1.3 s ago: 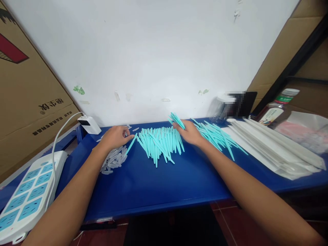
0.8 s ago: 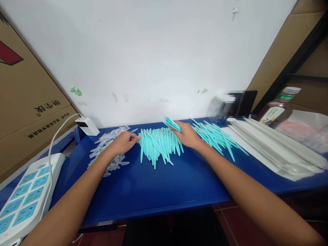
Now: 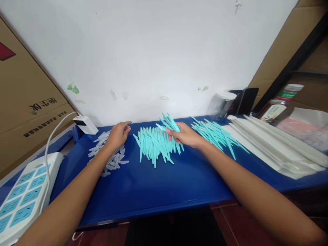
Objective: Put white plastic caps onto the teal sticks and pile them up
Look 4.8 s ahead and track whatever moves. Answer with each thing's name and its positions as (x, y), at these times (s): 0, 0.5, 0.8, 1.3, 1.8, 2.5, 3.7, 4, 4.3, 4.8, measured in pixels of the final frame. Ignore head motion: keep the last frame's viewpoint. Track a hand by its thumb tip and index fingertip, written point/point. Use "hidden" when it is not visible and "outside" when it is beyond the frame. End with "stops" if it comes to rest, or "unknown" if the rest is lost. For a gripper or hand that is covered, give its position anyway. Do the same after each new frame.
bunch of teal sticks: (171, 124) (167, 127) (168, 128) (168, 129) (166, 130) (171, 125) (169, 127) (168, 129) (165, 132) (163, 136)
white plastic cap: (128, 126) (148, 129) (149, 130) (150, 133) (156, 137) (161, 128) (158, 132) (157, 135) (155, 139) (154, 142)
white plastic cap: hidden hidden hidden hidden hidden hidden (135, 144) (135, 145) (139, 133) (147, 132)
left hand: (132, 129)/(133, 123) (147, 130)/(146, 129) (148, 132)/(147, 129) (147, 132)/(148, 131) (153, 137)/(155, 136) (130, 132)/(131, 131) (134, 139)/(134, 138) (135, 147)/(134, 146) (140, 136)/(138, 136) (146, 134)/(146, 131)
right hand: (165, 131)/(170, 136) (162, 135)/(168, 141) (162, 137)/(169, 142) (163, 138)/(166, 142) (161, 141)/(166, 145) (166, 130)/(174, 136) (163, 133)/(172, 140) (163, 137)/(172, 142) (162, 140)/(167, 148) (162, 143)/(167, 152)

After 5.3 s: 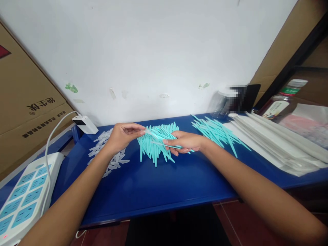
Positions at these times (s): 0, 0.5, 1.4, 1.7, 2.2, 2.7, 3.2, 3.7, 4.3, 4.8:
bunch of teal sticks: (164, 135) (164, 135) (166, 131) (166, 132) (167, 131) (171, 121) (166, 133) (211, 112) (171, 126) (170, 127)
white plastic cap: (155, 142) (156, 144) (154, 138) (153, 139) (156, 141) (149, 137) (157, 142) hidden hidden hidden
white plastic cap: (147, 131) (153, 135) (153, 133) (152, 137) (154, 138) (148, 134) (155, 139) hidden hidden hidden
left hand: (146, 133)/(145, 130) (152, 137)/(149, 133) (143, 128)/(143, 129) (149, 134)/(149, 137) (155, 140)/(156, 139) (147, 134)/(148, 133) (157, 142)/(156, 140) (136, 130)/(135, 130) (124, 157)/(122, 149) (128, 145)/(125, 141)
right hand: (163, 142)/(168, 151) (163, 143)/(168, 152) (162, 139)/(170, 143) (162, 143)/(166, 144) (161, 144)/(163, 141) (166, 125)/(174, 132) (160, 147)/(164, 149) (206, 120)/(213, 120) (167, 130)/(176, 134) (166, 130)/(174, 134)

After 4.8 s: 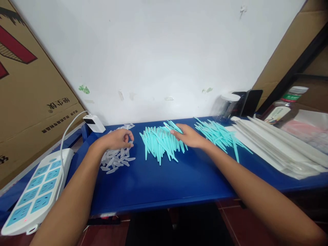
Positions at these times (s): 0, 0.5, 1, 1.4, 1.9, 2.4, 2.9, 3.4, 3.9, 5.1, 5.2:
handful of white plastic caps: hidden (118, 142) (128, 139) (141, 124) (146, 132) (148, 133) (149, 134) (147, 132) (147, 131) (144, 133) (141, 130)
white plastic cap: hidden hidden hidden hidden (151, 127) (153, 127) (155, 123) (151, 124) (159, 129) stops
left hand: (134, 143)/(131, 140) (134, 143)/(126, 137) (130, 137)/(128, 140) (148, 119)/(146, 124) (155, 125)/(153, 129) (155, 124)/(151, 131) (156, 127)/(157, 124) (154, 124)/(154, 125) (158, 127)/(155, 128) (157, 135)/(154, 138) (155, 131)/(152, 134)

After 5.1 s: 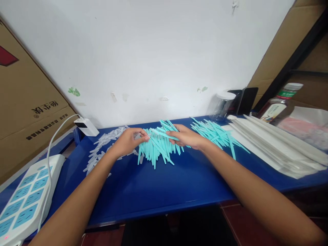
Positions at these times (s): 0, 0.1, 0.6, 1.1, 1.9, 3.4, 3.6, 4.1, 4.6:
bunch of teal sticks: (170, 128) (169, 128) (168, 130) (168, 130) (168, 130) (166, 131) (165, 133) (169, 128) (168, 128)
handful of white plastic caps: (137, 136) (134, 133) (136, 133) (134, 132) (134, 131) (138, 135) (140, 137) (135, 138) (137, 143)
left hand: (151, 138)/(148, 141) (148, 134)/(146, 137) (151, 133)/(150, 131) (149, 131)/(148, 131) (148, 129)/(146, 134) (153, 132)/(149, 135) (156, 135)/(151, 138) (148, 138)/(141, 142) (147, 149)/(141, 149)
right hand: (164, 133)/(169, 135) (165, 134)/(170, 137) (165, 137)/(167, 140) (166, 137)/(167, 139) (165, 138)/(168, 140) (163, 138)/(170, 138) (162, 140)/(169, 139) (167, 133)/(171, 135) (166, 134)/(172, 134)

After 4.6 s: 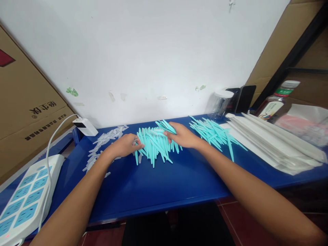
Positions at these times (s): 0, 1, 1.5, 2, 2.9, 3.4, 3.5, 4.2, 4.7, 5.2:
bunch of teal sticks: (167, 127) (165, 132) (164, 134) (163, 136) (166, 131) (165, 132) (165, 132) (167, 130) (169, 126) (166, 131)
handful of white plastic caps: (136, 142) (132, 130) (131, 130) (134, 133) hidden hidden hidden hidden hidden hidden
left hand: (146, 148)/(140, 148) (146, 128)/(146, 129) (146, 128)/(146, 132) (150, 131)/(147, 135) (142, 125)/(144, 134) (147, 126)/(149, 134) (146, 125)/(150, 134) (142, 134)/(145, 136) (151, 133)/(151, 137) (151, 135)/(147, 143)
right hand: (164, 133)/(171, 133) (162, 140)/(164, 142) (162, 142)/(165, 143) (162, 144)/(165, 145) (162, 138)/(167, 140) (161, 139)/(166, 142) (161, 139)/(166, 142) (163, 137)/(168, 140) (167, 132)/(170, 136) (164, 139)/(168, 140)

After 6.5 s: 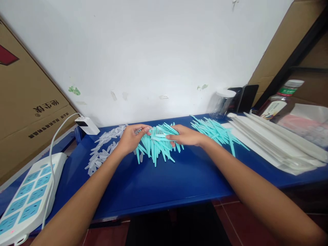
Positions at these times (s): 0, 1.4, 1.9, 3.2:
left hand: (151, 128)/(151, 131) (156, 135)/(154, 133) (159, 138)/(157, 136) (146, 127)/(147, 127)
right hand: (166, 138)/(168, 140) (166, 143)/(169, 143) (165, 145)/(169, 145) (163, 135)/(169, 140)

